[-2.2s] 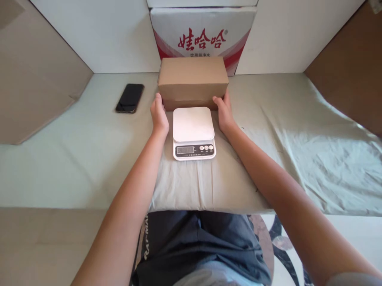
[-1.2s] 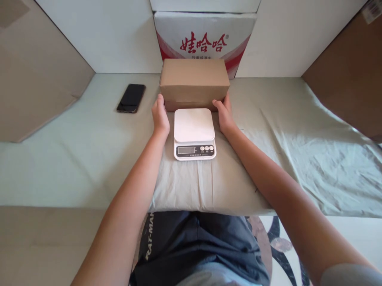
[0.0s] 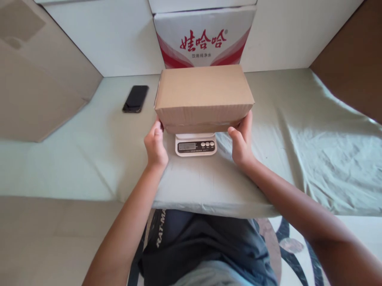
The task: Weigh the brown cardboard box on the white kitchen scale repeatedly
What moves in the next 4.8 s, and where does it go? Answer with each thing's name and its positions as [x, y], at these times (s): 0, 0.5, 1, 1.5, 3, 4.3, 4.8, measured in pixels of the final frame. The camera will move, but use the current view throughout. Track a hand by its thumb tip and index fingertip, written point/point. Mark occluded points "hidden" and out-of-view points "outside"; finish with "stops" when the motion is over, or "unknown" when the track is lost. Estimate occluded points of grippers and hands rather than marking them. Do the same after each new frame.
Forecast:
brown cardboard box: [203, 98] [201, 100] [201, 101] [200, 101] [200, 101] [200, 101] [192, 62]
left hand: [156, 127]/[164, 113] [155, 128]/[163, 114] [152, 128]/[160, 113] [146, 126]/[151, 111] [145, 124]/[154, 112] [154, 125]/[159, 113] [145, 81]/[160, 79]
right hand: [228, 130]/[237, 100] [228, 131]/[234, 102] [226, 131]/[234, 102] [233, 126]/[238, 99] [233, 121]/[231, 107] [235, 121]/[229, 105] [223, 82]/[222, 65]

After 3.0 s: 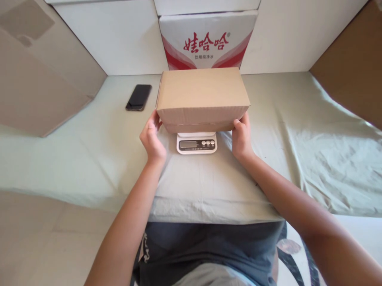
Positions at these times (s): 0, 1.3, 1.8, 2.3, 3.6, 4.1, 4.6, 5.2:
brown cardboard box: [202, 100] [202, 101] [195, 63] [198, 81] [199, 68] [200, 97] [200, 101] [199, 101]
left hand: [148, 121]/[157, 110] [157, 122]/[162, 111] [150, 80]/[163, 79] [159, 87]/[173, 88] [150, 85]/[170, 86] [148, 124]/[167, 116] [153, 122]/[168, 115] [147, 123]/[163, 113]
right hand: [233, 121]/[232, 107] [235, 120]/[230, 105] [225, 82]/[224, 66] [220, 90]/[220, 82] [221, 93]/[222, 86] [225, 128]/[226, 116] [227, 127]/[226, 115] [235, 122]/[232, 108]

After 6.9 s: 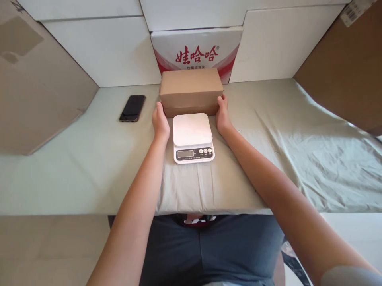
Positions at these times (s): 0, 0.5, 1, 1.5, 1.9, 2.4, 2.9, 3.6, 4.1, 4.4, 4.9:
brown cardboard box: [191, 92] [191, 92] [188, 78] [193, 111] stops
left hand: [154, 99]/[166, 101] [156, 101]/[172, 103] [136, 105]/[157, 101] [142, 139]/[160, 127] [142, 141]/[160, 128] [141, 141]/[159, 128] [136, 140]/[154, 125] [136, 137]/[155, 136] unknown
right hand: [220, 95]/[218, 92] [214, 100]/[209, 95] [225, 95]/[217, 85] [223, 130]/[220, 113] [225, 129]/[220, 114] [227, 127]/[220, 114] [235, 125]/[225, 113] [235, 124]/[225, 114] stops

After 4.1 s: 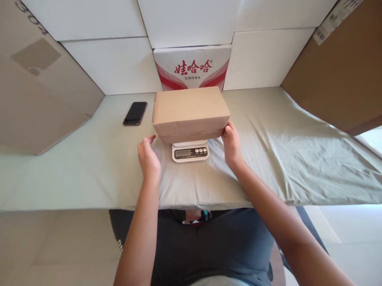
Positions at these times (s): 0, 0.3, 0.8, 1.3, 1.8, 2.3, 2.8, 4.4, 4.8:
brown cardboard box: [190, 114] [191, 115] [191, 115] [190, 115] [191, 114] [186, 87] [188, 98] [186, 91] [188, 110]
right hand: [226, 125]/[218, 118] [225, 126]/[218, 119] [225, 126]/[218, 120] [226, 125]/[218, 119] [220, 125]/[215, 112] [207, 95]/[210, 87] [207, 103]/[209, 98] [204, 99]/[208, 87] [213, 130]/[214, 108]

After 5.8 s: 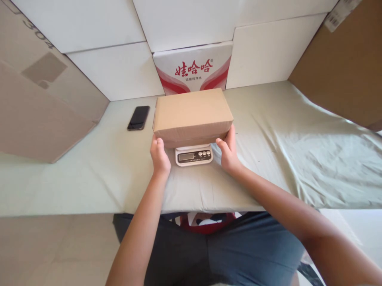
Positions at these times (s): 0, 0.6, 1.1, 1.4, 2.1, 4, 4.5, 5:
brown cardboard box: [192, 119] [192, 118] [191, 118] [191, 119] [191, 119] [188, 100] stops
left hand: [159, 137]/[165, 129] [159, 138]/[166, 130] [148, 136]/[154, 126] [142, 136]/[154, 132] [153, 134]/[159, 134] [163, 109]/[168, 107] stops
right hand: [215, 139]/[221, 117] [216, 137]/[221, 117] [229, 130]/[232, 112] [231, 127]/[231, 113] [231, 124]/[226, 111] unknown

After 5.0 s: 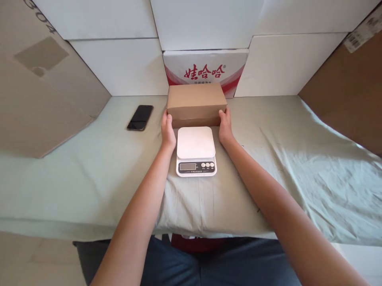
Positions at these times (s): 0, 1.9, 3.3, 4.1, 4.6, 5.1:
brown cardboard box: [196, 105] [200, 126] [200, 126] [192, 99] [194, 105] [194, 105]
left hand: [169, 113]/[172, 109] [159, 152]/[166, 137] [156, 149]/[165, 134] [155, 107]/[169, 103] [162, 110]/[172, 108] [161, 112]/[171, 108]
right hand: [220, 109]/[220, 102] [231, 144]/[227, 125] [241, 139]/[229, 123] [225, 104]/[218, 96] unknown

